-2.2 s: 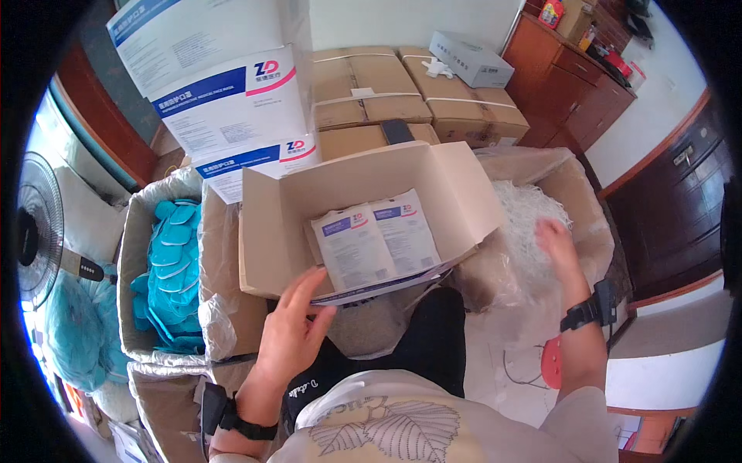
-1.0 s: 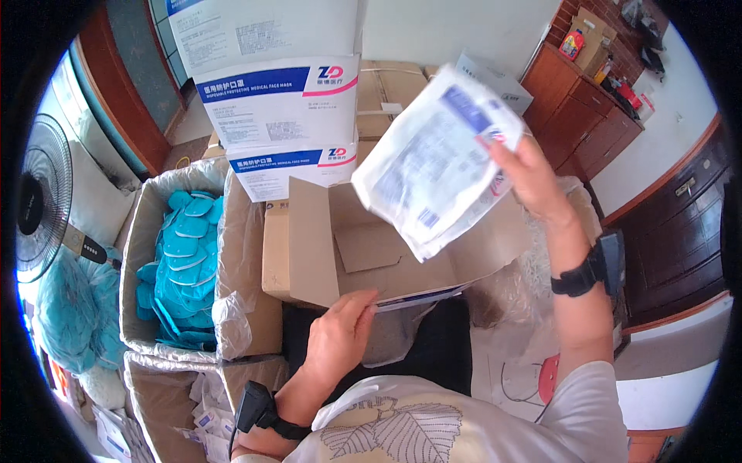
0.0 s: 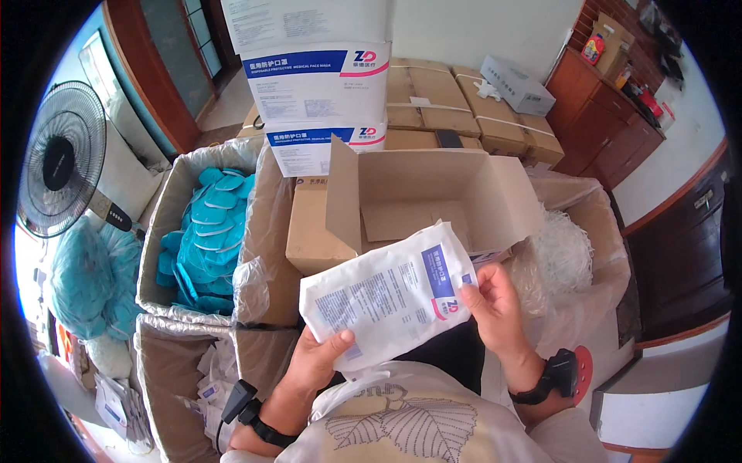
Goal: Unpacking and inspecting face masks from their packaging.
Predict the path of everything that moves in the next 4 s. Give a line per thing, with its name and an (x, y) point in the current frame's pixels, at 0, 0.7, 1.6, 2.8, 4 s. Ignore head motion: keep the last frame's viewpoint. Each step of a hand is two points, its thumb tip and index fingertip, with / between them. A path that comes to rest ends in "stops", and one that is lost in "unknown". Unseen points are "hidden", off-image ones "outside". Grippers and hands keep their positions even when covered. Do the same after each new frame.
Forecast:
white mask pouches: (388, 297) (364, 336) (357, 354) (332, 341) (337, 373)
teal face masks: hidden hidden hidden (343, 327) (331, 352)
left hand: (349, 332)/(349, 302) (319, 358)/(327, 333) (354, 338)/(349, 335) (303, 294)/(306, 295) (299, 322)/(302, 320)
right hand: (464, 290)/(470, 286) (435, 288)/(442, 270) (364, 341)/(376, 339) (345, 340)/(368, 329) (330, 373)/(334, 352)

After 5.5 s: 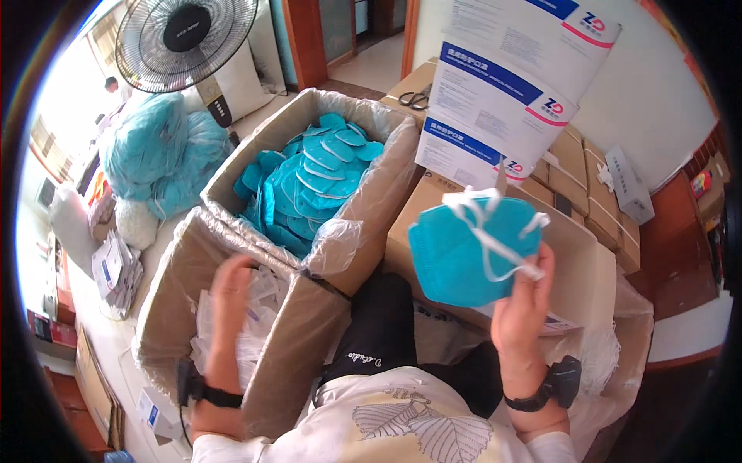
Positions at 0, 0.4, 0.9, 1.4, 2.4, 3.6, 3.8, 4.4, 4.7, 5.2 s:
teal face masks: (475, 249) (457, 291) (421, 265) (361, 261) (440, 276) (499, 203) (413, 250) (438, 282) (447, 294) (448, 301)
white elastic mask straps: (487, 231) (468, 267) (450, 258) (400, 291) (452, 315) (454, 275) (419, 328) (410, 300) (411, 300) (415, 287)
left hand: (248, 275)/(246, 260) (445, 310)/(441, 278) (400, 280)/(429, 250) (350, 256)/(355, 221) (441, 262)/(440, 229) (449, 313)/(442, 300) (430, 280)/(448, 316) (398, 260)/(413, 273) (408, 268)/(423, 280) (412, 277)/(429, 282)
right hand: (535, 262)/(530, 240) (489, 309)/(488, 301) (444, 341)/(439, 333) (487, 302)/(505, 257) (483, 329)/(499, 247) (489, 225)/(469, 228) (428, 288)/(400, 303) (425, 312)/(429, 306) (422, 311)/(422, 309) (410, 311)/(403, 329)

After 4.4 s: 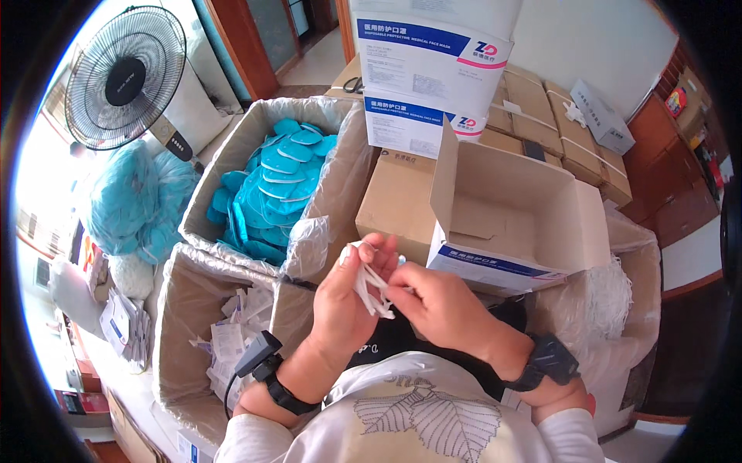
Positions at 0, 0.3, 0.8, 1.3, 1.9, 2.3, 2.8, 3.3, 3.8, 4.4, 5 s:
teal face masks: (394, 261) (411, 271) (420, 277) (392, 276) (403, 280) (405, 284) (407, 277) (412, 278) (391, 262) (397, 259) (407, 342)
white elastic mask straps: (371, 286) (374, 285) (382, 270) (390, 296) (372, 283) (380, 279) (388, 291) (387, 292) (368, 261) (366, 262) (398, 355)
left hand: (349, 248)/(367, 258) (364, 253)/(381, 263) (376, 261)/(398, 262) (378, 268)/(400, 267) (349, 251)/(361, 262) (368, 252)/(384, 265) (370, 258)/(392, 266) (370, 255)/(388, 267) (372, 258)/(378, 258) (374, 259)/(382, 264) (396, 347)/(400, 369)
right hand: (390, 295)/(394, 288) (387, 295)/(390, 291) (380, 296)/(381, 315) (397, 282)/(382, 301) (382, 311)/(387, 315) (391, 307)/(390, 323) (400, 292)/(393, 306) (400, 291)/(393, 305) (385, 296)/(383, 310) (383, 293)/(379, 310) (417, 392)/(424, 389)

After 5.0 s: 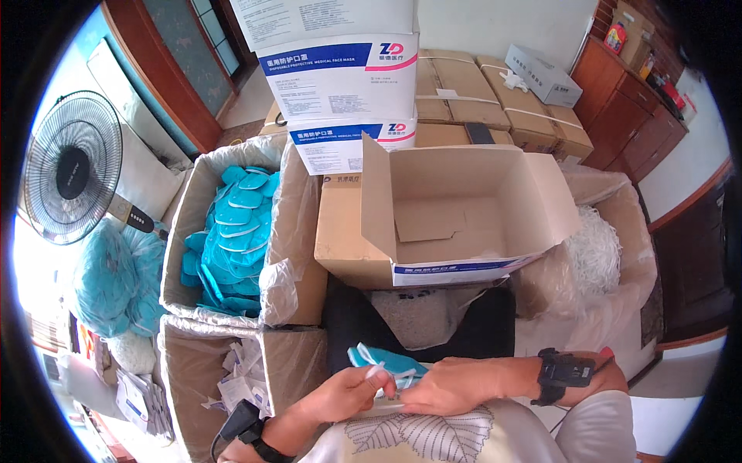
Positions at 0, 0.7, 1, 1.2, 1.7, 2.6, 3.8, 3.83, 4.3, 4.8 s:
teal face masks: (388, 365) (387, 292) (387, 293) (385, 290) (387, 305) (388, 316) (388, 316) (384, 313) (378, 302) (393, 316)
white elastic mask straps: (383, 380) (353, 314) (356, 314) (360, 317) (360, 319) (383, 357) (355, 321) (355, 321) (359, 317) (369, 350)
left hand: (379, 372)/(389, 391) (328, 272)/(340, 281) (330, 278)/(344, 290) (332, 281)/(349, 294) (332, 286)/(350, 297) (334, 305)/(347, 331) (337, 293)/(351, 302) (338, 294)/(352, 303) (347, 304)/(365, 307) (337, 308)/(347, 325)
right hand: (410, 411)/(419, 404) (408, 324)/(409, 342) (366, 339)/(377, 323) (366, 340)/(373, 331) (365, 329)/(369, 347) (433, 365)/(437, 369) (369, 352)/(371, 346) (368, 350)/(371, 343) (372, 331)/(364, 332) (395, 355)/(400, 358)

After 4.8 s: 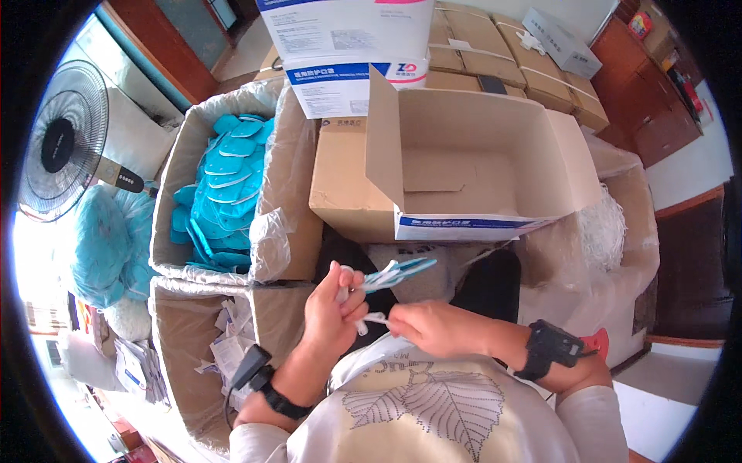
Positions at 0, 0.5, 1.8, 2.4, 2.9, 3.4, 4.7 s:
teal face masks: (394, 274) (298, 260) (387, 309) (401, 346) (333, 313) (365, 334) (254, 323)
white elastic mask straps: (366, 313) (303, 294) (391, 268) (424, 313) (535, 279) (403, 275) (486, 299)
left hand: (331, 263)/(342, 283) (264, 248)/(272, 264) (371, 289)/(380, 288) (389, 331)/(390, 324) (308, 299)/(325, 308) (396, 294)/(409, 330) (243, 319)/(254, 321)
right hand: (395, 320)/(400, 322) (446, 296)/(442, 292) (423, 260)/(405, 286) (445, 318)/(458, 350) (536, 271)/(532, 309) (395, 301)/(381, 305) (522, 299)/(529, 332)

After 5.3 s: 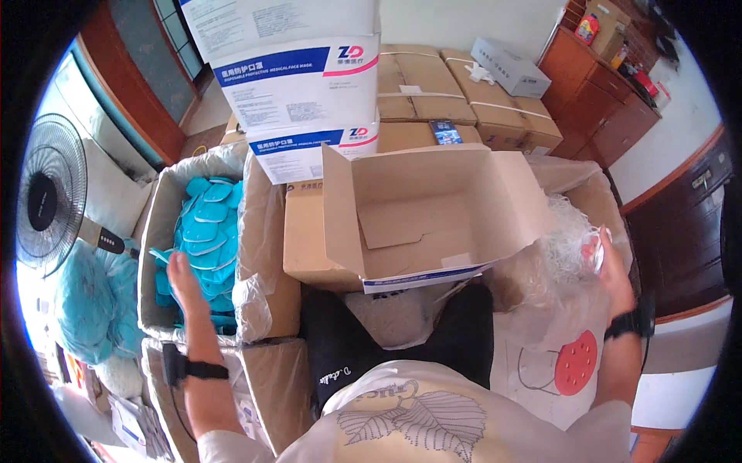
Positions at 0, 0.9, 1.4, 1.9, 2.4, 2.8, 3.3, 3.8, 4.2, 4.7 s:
open white and blue mask box: (429, 218) (156, 332) hidden hidden hidden hidden hidden hidden hidden hidden
closed white and blue mask box: (282, 21) (282, 21) (282, 21) (282, 21) (292, 6) (358, 169) (389, 214) (366, 197) (368, 197) (371, 215)
left hand: (184, 252)/(184, 248) (166, 420)/(170, 401) (125, 410)/(127, 399) (175, 110)/(186, 104) (200, 56)/(201, 57) (255, 259)/(263, 233) (314, 270)/(320, 271) (343, 267)/(340, 251) (356, 277)/(347, 265) (361, 302)/(360, 285)
right hand: (605, 236)/(592, 250) (494, 236)/(455, 230) (471, 185)/(447, 190) (452, 53)/(451, 41) (367, 30)/outside (479, 291)/(483, 231) (480, 239)/(462, 236) (396, 236)/(393, 213) (392, 244)/(379, 200) (413, 247)/(389, 215)

